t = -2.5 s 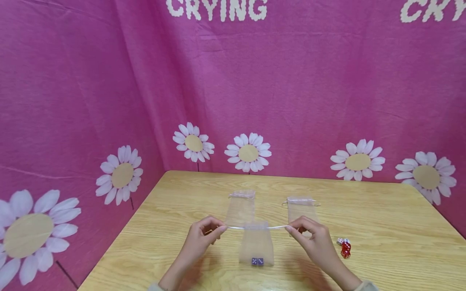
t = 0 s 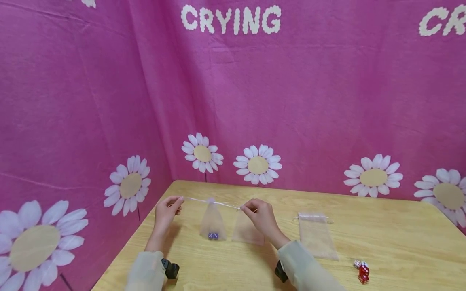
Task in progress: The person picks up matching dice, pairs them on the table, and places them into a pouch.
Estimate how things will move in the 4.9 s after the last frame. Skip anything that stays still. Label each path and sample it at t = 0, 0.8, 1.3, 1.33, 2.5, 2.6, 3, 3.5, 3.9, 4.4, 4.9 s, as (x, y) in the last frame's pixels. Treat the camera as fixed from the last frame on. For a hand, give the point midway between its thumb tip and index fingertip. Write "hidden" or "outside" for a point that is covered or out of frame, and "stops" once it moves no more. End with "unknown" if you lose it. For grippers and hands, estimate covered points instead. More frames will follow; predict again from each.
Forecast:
sheer drawstring pouch: (246, 227) (246, 227) (246, 227) (246, 227) (246, 227) (246, 227) (246, 227) (258, 227) stops
left hand: (188, 195) (196, 194) (199, 196) (201, 196) (248, 209) (250, 212) (253, 219) (253, 227) stops
right hand: (244, 205) (244, 203) (247, 205) (247, 205) (299, 215) (303, 215) (311, 218) (323, 222) (349, 231) (359, 249) (361, 260)

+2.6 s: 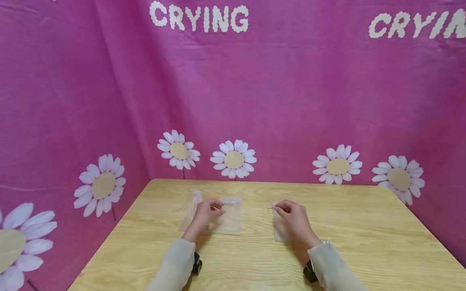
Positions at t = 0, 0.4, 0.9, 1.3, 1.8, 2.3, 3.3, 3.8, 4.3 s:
left hand: (227, 205) (230, 211) (231, 219) stops
right hand: (276, 205) (283, 207) (294, 209) (316, 216) (325, 231) (326, 240) (324, 247) (329, 239) (333, 239)

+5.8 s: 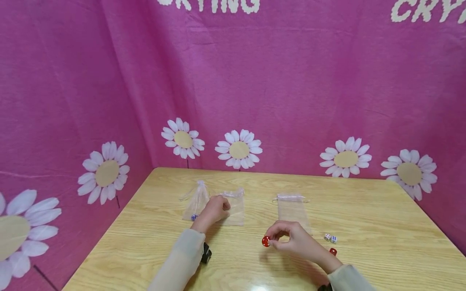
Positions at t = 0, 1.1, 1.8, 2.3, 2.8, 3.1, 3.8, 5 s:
red die: (267, 241) (256, 253) stops
right hand: (268, 236) (255, 248) (265, 243) (300, 239) (331, 240) (333, 243) (330, 248) (332, 238)

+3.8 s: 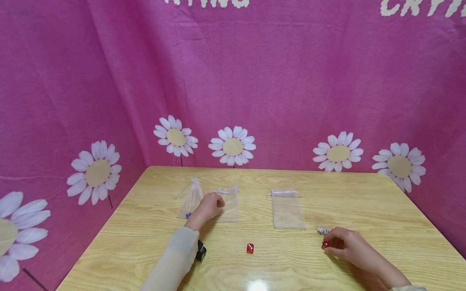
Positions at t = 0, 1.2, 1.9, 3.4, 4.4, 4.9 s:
sheer drawstring pouch: (228, 204) (228, 204) (228, 204) (228, 204) (231, 207) (235, 212)
red die: (325, 245) (326, 236) (295, 234) (260, 248) stops
right hand: (323, 242) (324, 232) (295, 229) (259, 246) (262, 239) (262, 231)

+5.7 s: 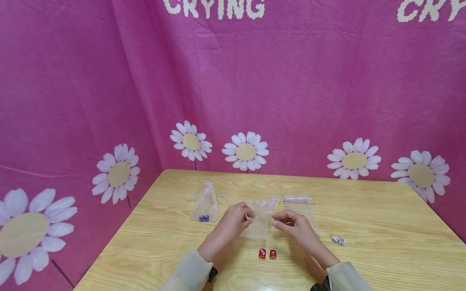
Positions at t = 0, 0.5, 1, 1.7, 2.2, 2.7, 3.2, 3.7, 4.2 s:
sheer drawstring pouch: (259, 218) (261, 215) (259, 213) (257, 215) (254, 224) (255, 232) stops
left hand: (255, 217) (257, 215) (253, 211) (247, 198) (248, 207) (248, 215) (251, 222) (250, 220) (253, 218)
right hand: (273, 216) (270, 209) (268, 208) (267, 212) (269, 211) (271, 218) (269, 224) (277, 221) (283, 229)

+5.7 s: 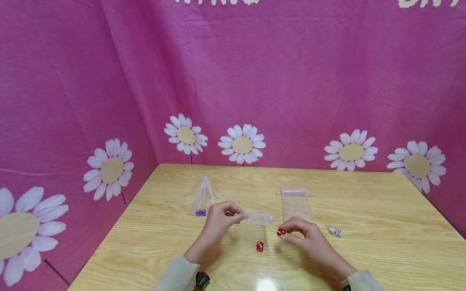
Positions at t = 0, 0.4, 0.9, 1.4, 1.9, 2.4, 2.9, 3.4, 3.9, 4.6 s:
sheer drawstring pouch: (255, 226) (258, 224) (257, 225) (258, 225) (257, 224) (260, 220) (258, 217) (257, 215) (257, 217) (261, 220)
red die: (260, 247) (260, 247) (260, 247) (260, 247) (260, 247) (260, 247) (260, 247) (260, 245) (276, 231) (281, 223)
red die: (281, 232) (281, 223) (270, 220) (263, 218) (257, 217) (252, 216) (252, 215) (252, 215) (251, 216) hidden
right hand: (281, 228) (282, 221) (271, 217) (269, 216) (273, 217) (282, 221) (263, 236) (260, 243) (277, 228) (282, 222)

